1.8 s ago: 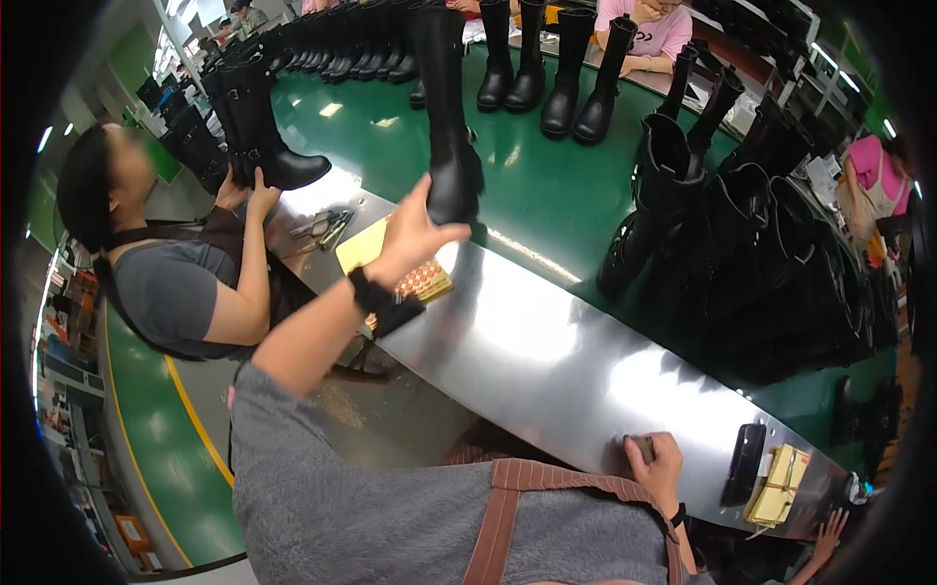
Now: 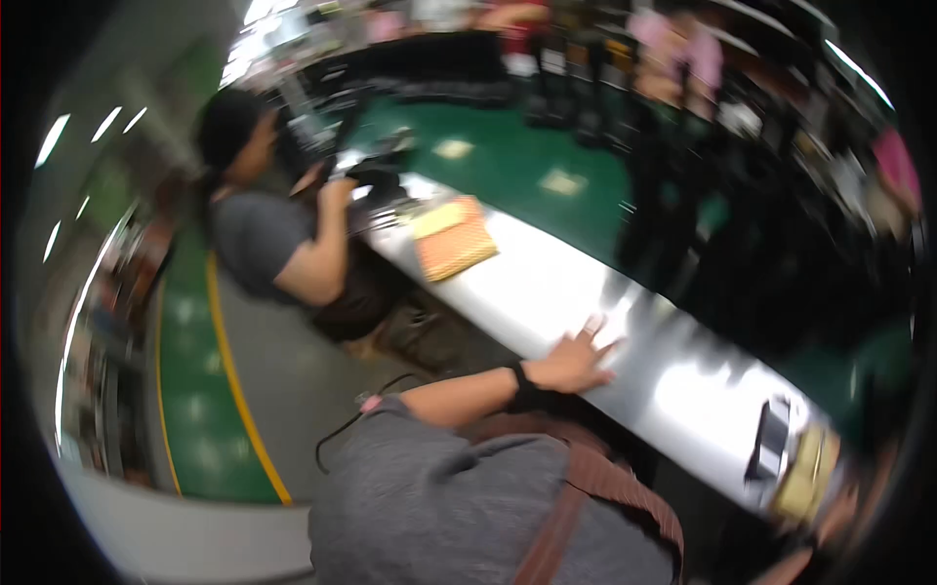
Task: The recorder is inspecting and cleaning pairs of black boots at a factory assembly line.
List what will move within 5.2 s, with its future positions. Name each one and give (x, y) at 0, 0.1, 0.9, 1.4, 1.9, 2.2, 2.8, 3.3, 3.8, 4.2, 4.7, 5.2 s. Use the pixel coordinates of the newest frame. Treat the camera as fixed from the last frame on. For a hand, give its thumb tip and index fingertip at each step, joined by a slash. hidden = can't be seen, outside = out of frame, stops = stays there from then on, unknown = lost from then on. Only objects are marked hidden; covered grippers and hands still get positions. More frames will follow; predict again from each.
black quilted buckle boot: hidden hidden (635, 184) (635, 184) (635, 184) (660, 143) (559, 119) (557, 119) (592, 109) (592, 109) hidden hidden
black quilted buckle boot: hidden hidden (678, 197) (678, 197) (678, 197) (679, 162) (581, 154) (581, 150) (608, 141) (608, 141) hidden hidden
black quilted buckle boot: hidden hidden (716, 211) (716, 211) (716, 211) (716, 211) (716, 211) (716, 211) (716, 211) (701, 172) (689, 242) (642, 275)
black quilted buckle boot: hidden hidden (754, 231) (754, 231) (754, 231) (754, 231) (754, 231) (754, 231) (754, 231) (728, 207) (728, 293) (825, 317)
left hand: (606, 372)/(612, 336) (615, 370)/(621, 330) (609, 367)/(616, 330) (611, 369)/(619, 333) (645, 262)/(630, 220) (675, 199)/(655, 178) (576, 160)/(553, 153) (580, 173)/(556, 156) (701, 284)/(702, 238) (723, 217)/(708, 208) (679, 368)/(695, 313) (633, 296)/(634, 254)
right hand: (847, 458)/(849, 455) (850, 438)/(852, 437) (727, 449)/(724, 467) (712, 439)/(707, 458) (706, 444)/(702, 464) (699, 449)/(696, 467) (699, 453)/(696, 471) (702, 452)/(699, 470) (702, 454)/(699, 472) (701, 447)/(700, 466) (657, 359)/(723, 323) (749, 387)/(769, 374)

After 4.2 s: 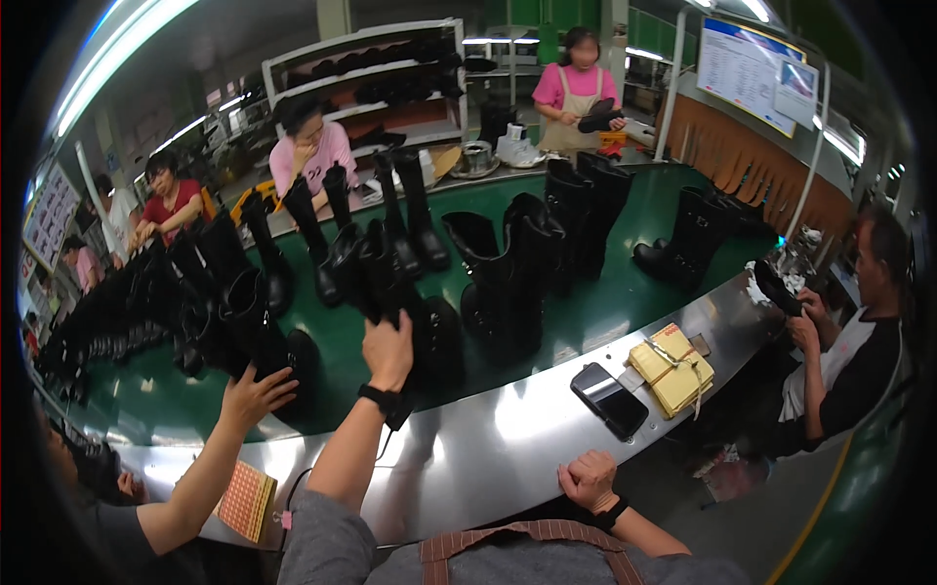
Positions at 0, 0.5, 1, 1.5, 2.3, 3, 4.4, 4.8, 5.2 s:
black quilted buckle boot: (366, 290) (380, 386) (371, 436) (351, 438) (366, 493) (346, 446) stops
black quilted buckle boot: (407, 300) (443, 396) (549, 326) (551, 392) (551, 392) (551, 392) (551, 392) (567, 381) (559, 406)
left hand: (408, 313)/(393, 313) (463, 475)/(436, 428) (382, 454)/(349, 431) (345, 468)/(259, 451) outside (368, 471)/(276, 465) (406, 518)/(384, 522) (523, 449)/(515, 447) (515, 427)/(525, 449)
right hand: (562, 467)/(578, 476) (448, 472)/(469, 406) (540, 419)/(549, 392) (543, 472)/(555, 464) (409, 426)/(411, 430) (427, 463)/(429, 444) (532, 490)/(557, 491) (544, 457)/(554, 433) (545, 466)/(548, 445)

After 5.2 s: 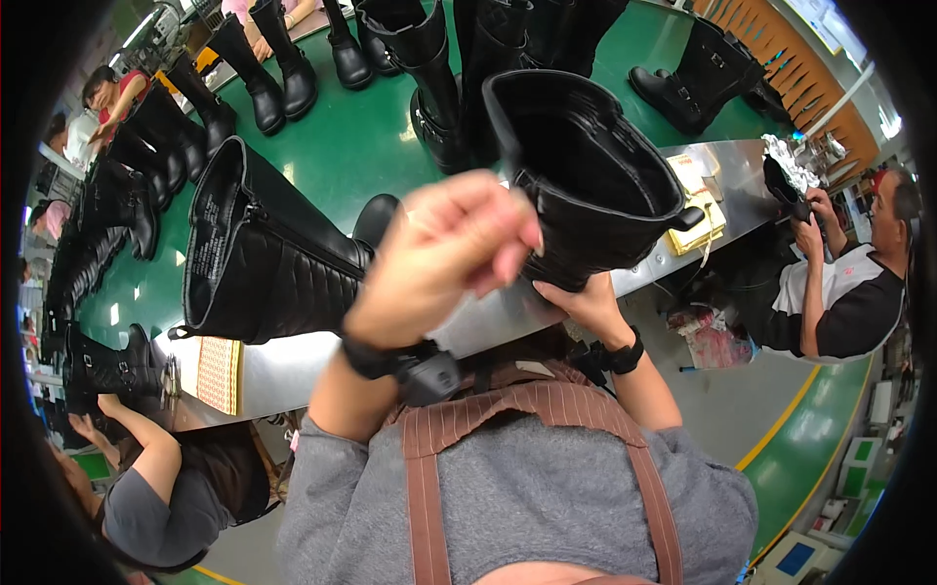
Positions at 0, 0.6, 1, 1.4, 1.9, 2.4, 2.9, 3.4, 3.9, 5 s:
black quilted buckle boot: (278, 256) (278, 256) (275, 245) (265, 322) (270, 318) (375, 377) (399, 337) (400, 327) (439, 382) (425, 264)
black quilted buckle boot: (586, 183) (561, 192) (561, 194) (501, 250) (514, 234) (509, 330) (496, 297) (494, 286) (553, 331) (502, 186)
left hand: (514, 220)/(526, 253) (371, 377)/(343, 366) (396, 305)/(374, 270) (378, 299)/(387, 269) (385, 313)/(395, 278) (411, 301)/(411, 271) (409, 280)/(417, 259) (398, 272)/(416, 257) (384, 268)/(418, 259) (389, 242)/(435, 224)
right hand: (541, 286)/(545, 261) (536, 301)/(533, 248) (521, 293)/(519, 253) (509, 265)/(473, 255) (504, 284)/(470, 266) (503, 242)/(479, 221) (496, 246)/(470, 248) (497, 245)/(470, 252) (535, 251)/(503, 249) (501, 239)/(473, 238)

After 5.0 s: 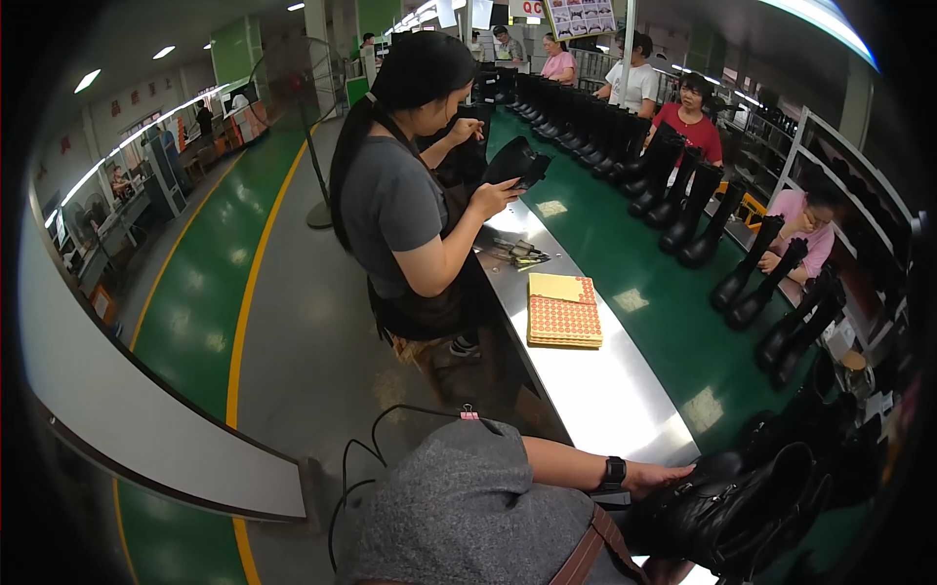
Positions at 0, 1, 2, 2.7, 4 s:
black quilted buckle boot: (717, 505) (753, 423) (759, 400) (748, 413) (783, 465)
black quilted buckle boot: (754, 526) (778, 489) (791, 481) (777, 496) (725, 512)
left hand: (693, 465)/(705, 492) (691, 438)/(703, 450) (678, 443)/(688, 436) (678, 437)/(692, 441) (675, 524)/(727, 457)
right hand: (696, 540)/(692, 521) (737, 556)/(734, 532) (722, 557)/(726, 539) (723, 560)/(725, 539) (674, 549)/(729, 517)

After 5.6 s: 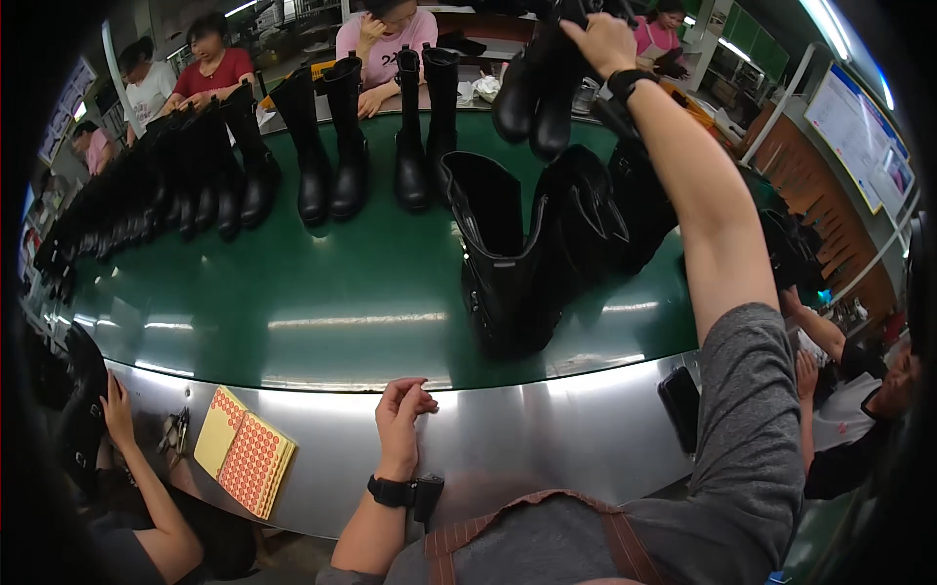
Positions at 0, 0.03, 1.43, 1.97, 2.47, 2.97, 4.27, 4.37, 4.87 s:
black quilted buckle boot: (527, 70) (522, 84) (487, 152) stops
black quilted buckle boot: (564, 80) (556, 94) (568, 181) (568, 181) (568, 181) (568, 181) (520, 140) (518, 144) (518, 148)
black quilted buckle boot: (498, 256) (498, 256) (508, 408) (437, 419) (412, 417) (396, 426) (256, 271) (249, 273) (243, 277)
black quilted buckle boot: (574, 234) (574, 234) (625, 391) (650, 376) (676, 358) (572, 364) (367, 250) (363, 250) (354, 254)
left hand: (413, 385)/(421, 380) (415, 386)/(421, 382) (557, 463)/(539, 428) (477, 465)/(460, 435) (474, 463)/(460, 451) (471, 460)/(456, 446) (344, 345)/(333, 330) stops
right hand: (570, 20)/(598, 24) (554, 41)/(581, 43) (661, 523)/(747, 455) (591, 457)/(604, 416) (638, 421)/(641, 410) (536, 463)/(560, 419) (505, 180)/(517, 175) (503, 182)/(515, 175) (503, 188)/(517, 177)

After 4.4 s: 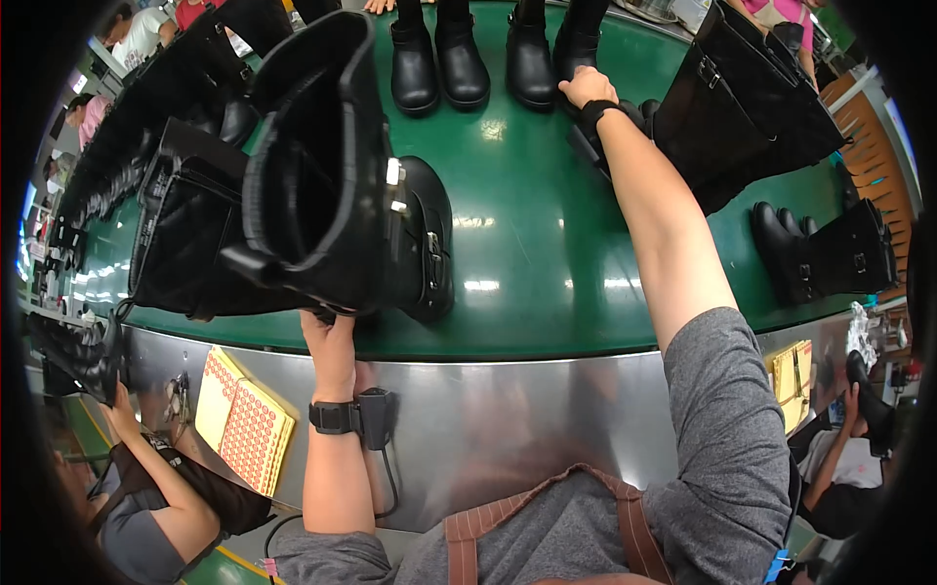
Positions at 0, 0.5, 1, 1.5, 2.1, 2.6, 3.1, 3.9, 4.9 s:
black quilted buckle boot: (198, 234) (191, 241) (252, 222) (252, 304) (252, 304) (252, 304) (252, 304) (252, 304) hidden
black quilted buckle boot: (344, 183) (328, 191) (357, 191) (377, 382) (377, 382) (377, 382) (377, 382) (377, 382) hidden
black quilted buckle boot: (703, 117) (703, 117) (703, 117) (689, 125) (765, 449) (565, 347) (546, 343) (527, 313) (606, 508)
black quilted buckle boot: (769, 117) (769, 117) (769, 117) (732, 143) (823, 484) hidden hidden (773, 390) (797, 421)
left hand: (344, 295)/(332, 274) (347, 293)/(335, 272) (349, 275)/(324, 250) (309, 316)/(238, 296) (676, 495)/(670, 430) (625, 453)/(628, 414) (604, 461)/(610, 427) (584, 467)/(578, 446) outside
right hand: (560, 84)/(575, 77) (559, 90)/(577, 80) (693, 136)/(714, 88) (755, 106)/(738, 51) unknown

